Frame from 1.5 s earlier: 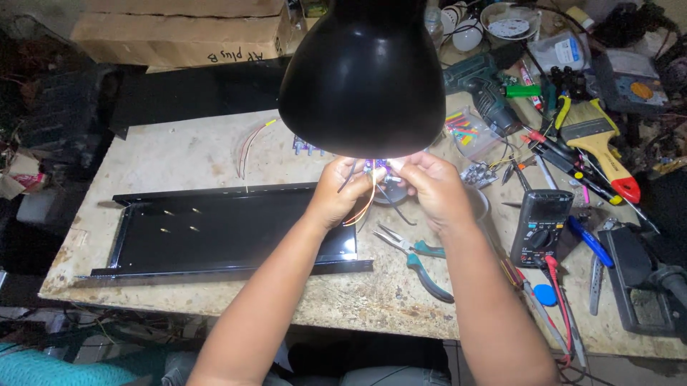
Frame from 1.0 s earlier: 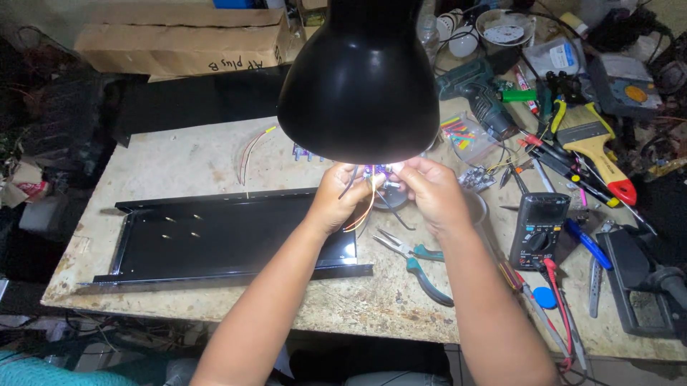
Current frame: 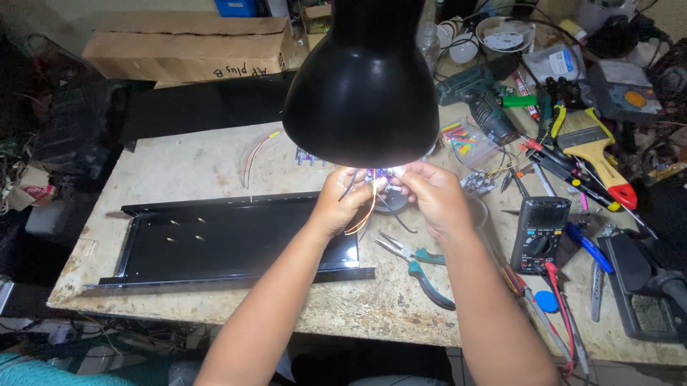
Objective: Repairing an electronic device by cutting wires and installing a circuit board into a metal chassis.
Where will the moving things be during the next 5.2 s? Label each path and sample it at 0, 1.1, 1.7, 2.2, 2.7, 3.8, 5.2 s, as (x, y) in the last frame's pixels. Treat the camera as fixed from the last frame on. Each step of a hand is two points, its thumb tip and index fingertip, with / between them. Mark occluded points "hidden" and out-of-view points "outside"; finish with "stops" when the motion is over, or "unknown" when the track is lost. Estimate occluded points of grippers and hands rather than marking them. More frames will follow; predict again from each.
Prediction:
left hand: (387, 184)/(384, 167) (383, 183)/(381, 153) (385, 186)/(380, 158) (388, 187)/(382, 157) (385, 189)/(381, 157) (380, 182)/(375, 159) (372, 167)/(370, 152)

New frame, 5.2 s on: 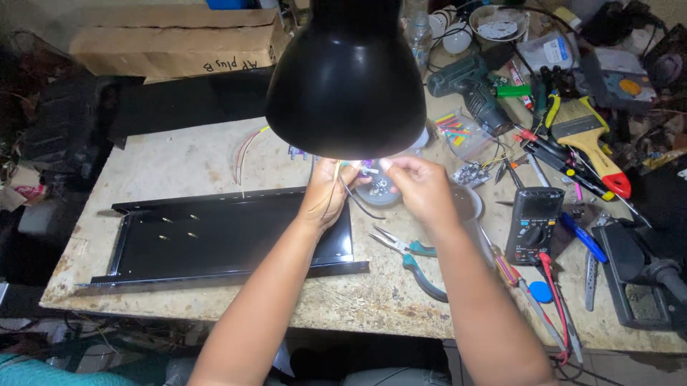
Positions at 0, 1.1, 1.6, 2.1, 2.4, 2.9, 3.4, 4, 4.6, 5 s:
purple circuit board with potentiometers and wires: (363, 164) (363, 149) (365, 157) (359, 146) (359, 139) (371, 132) (368, 131) (370, 132) (369, 153) (367, 165)
left hand: (365, 160)/(363, 145) (368, 164)/(356, 133) (363, 169)/(349, 145) (364, 175)/(350, 156) (369, 175)/(351, 155) (374, 165)/(359, 142) (373, 167)/(358, 145) (373, 168)/(358, 147) (371, 168)/(359, 150) (371, 170)/(358, 153)
right hand: (385, 166)/(384, 163) (374, 169)/(381, 159) (373, 170)/(373, 163) (370, 175)/(369, 175) (369, 181)/(366, 174) (378, 166)/(376, 167) (377, 174)/(376, 165) (381, 173)/(379, 169) (376, 173)/(377, 169) (382, 168)/(379, 172)

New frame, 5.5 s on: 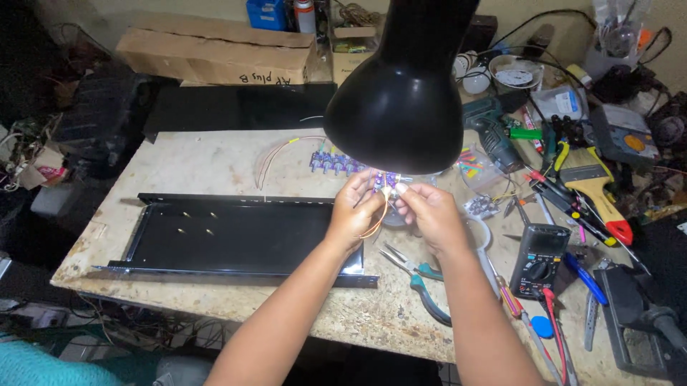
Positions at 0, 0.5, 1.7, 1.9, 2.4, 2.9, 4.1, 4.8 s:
left hand: (387, 189)/(378, 170) (389, 187)/(380, 168) (384, 189)/(378, 173) (390, 189)/(382, 171) (389, 194)/(380, 174) (392, 191)/(383, 168) (406, 183)/(398, 166) (387, 178)/(377, 165)

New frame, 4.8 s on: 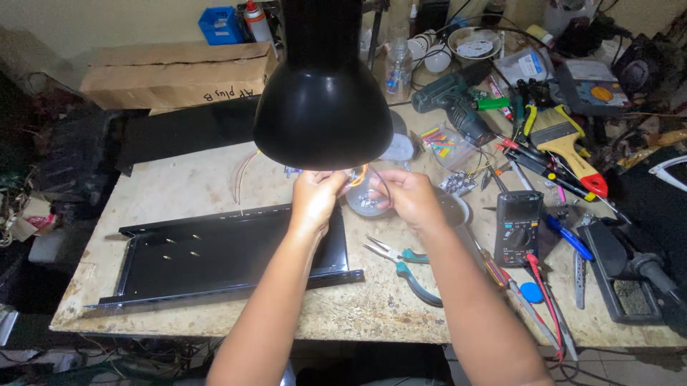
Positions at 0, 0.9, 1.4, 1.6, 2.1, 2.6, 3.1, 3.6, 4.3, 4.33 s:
purple circuit board with potentiometers and wires: (354, 173) (353, 175) (360, 169) (359, 170) (358, 169) (356, 169) (333, 168) (301, 152) (340, 164) (341, 165)
white magnifying glass: (462, 222) (462, 222) (462, 222) (462, 222) (462, 222) (462, 222) (462, 222) (450, 229) (407, 164) (410, 163)
left hand: (351, 171)/(341, 160) (322, 176)/(328, 177) (312, 166)/(342, 185) (310, 165)/(340, 184) (309, 168)/(340, 185) (306, 167)/(313, 162) (289, 163)/(295, 157) (271, 149)/(285, 139) (303, 156)/(315, 154) (305, 156)/(316, 154)
right hand: (369, 179)/(371, 177) (381, 192)/(384, 148) (386, 167)/(386, 167) (385, 167)/(386, 168) (385, 165)/(384, 166) (387, 165)/(388, 166) (416, 165)/(433, 140) (451, 245)/(464, 221) (428, 165)/(425, 162) (428, 160)/(425, 156)

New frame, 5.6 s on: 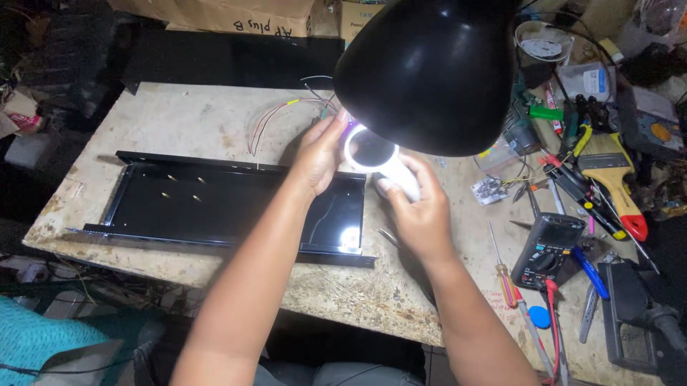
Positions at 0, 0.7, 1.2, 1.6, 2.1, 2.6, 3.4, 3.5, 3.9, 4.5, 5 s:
purple circuit board with potentiometers and wires: (356, 128) (360, 121) (358, 119) (354, 125) (353, 127) (353, 127) (355, 128) (355, 128) (354, 127) (336, 119) (131, 150)
white magnifying glass: (388, 163) (381, 168) (382, 169) (395, 162) (402, 161) (408, 160) (412, 159) (413, 159) (413, 159) (470, 226) (463, 230)
left hand: (351, 109)/(356, 111) (350, 110)/(356, 112) (348, 111)/(354, 113) (343, 106)/(353, 109) (341, 103)/(351, 107) (341, 102)/(352, 107) (342, 103)/(351, 108) (342, 103)/(351, 109) (342, 103)/(351, 109) (308, 104)/(311, 99) (68, 172)/(61, 165)
right hand: (379, 183)/(397, 157) (373, 187)/(392, 162) (373, 188)/(391, 164) (388, 179)/(407, 156) (395, 175)/(416, 151) (399, 174)/(421, 151) (403, 170)/(422, 150) (402, 170)/(422, 151) (404, 170)/(421, 150) (461, 242)/(485, 229) (456, 246)/(477, 227)

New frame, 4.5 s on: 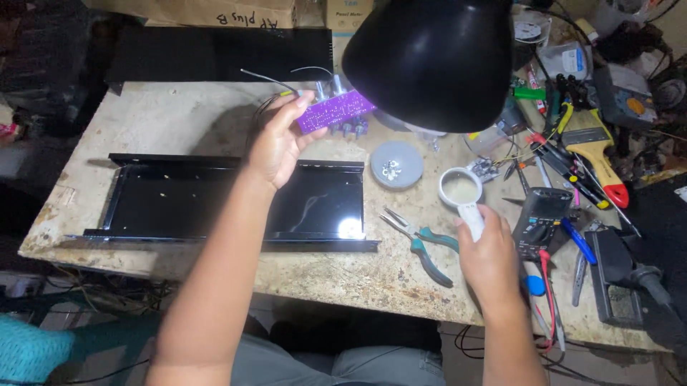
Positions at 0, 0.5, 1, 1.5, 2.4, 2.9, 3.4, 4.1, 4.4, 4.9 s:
purple circuit board with potentiometers and wires: (335, 110) (135, 154) (85, 170) (187, 189) (320, 263) (312, 251) (298, 250) (296, 249) stops
black metal chassis: (234, 203) (234, 203) (218, 201) (199, 172) (199, 159) stops
left hand: (307, 97)/(308, 93) (72, 179)/(65, 172) (19, 200)/(22, 184) (132, 207)/(138, 191) (292, 276)/(293, 266) (289, 262)/(281, 252) (274, 269)/(281, 228) (293, 274)/(290, 231) (296, 274)/(292, 233) (299, 258)/(297, 236)
right hand: (460, 222)/(481, 208) (455, 227)/(473, 207) (316, 244)/(318, 230) (286, 200)/(290, 190) (340, 248)/(340, 241) (336, 240)/(336, 233) (325, 237)/(324, 231) (315, 240)/(316, 239) stops

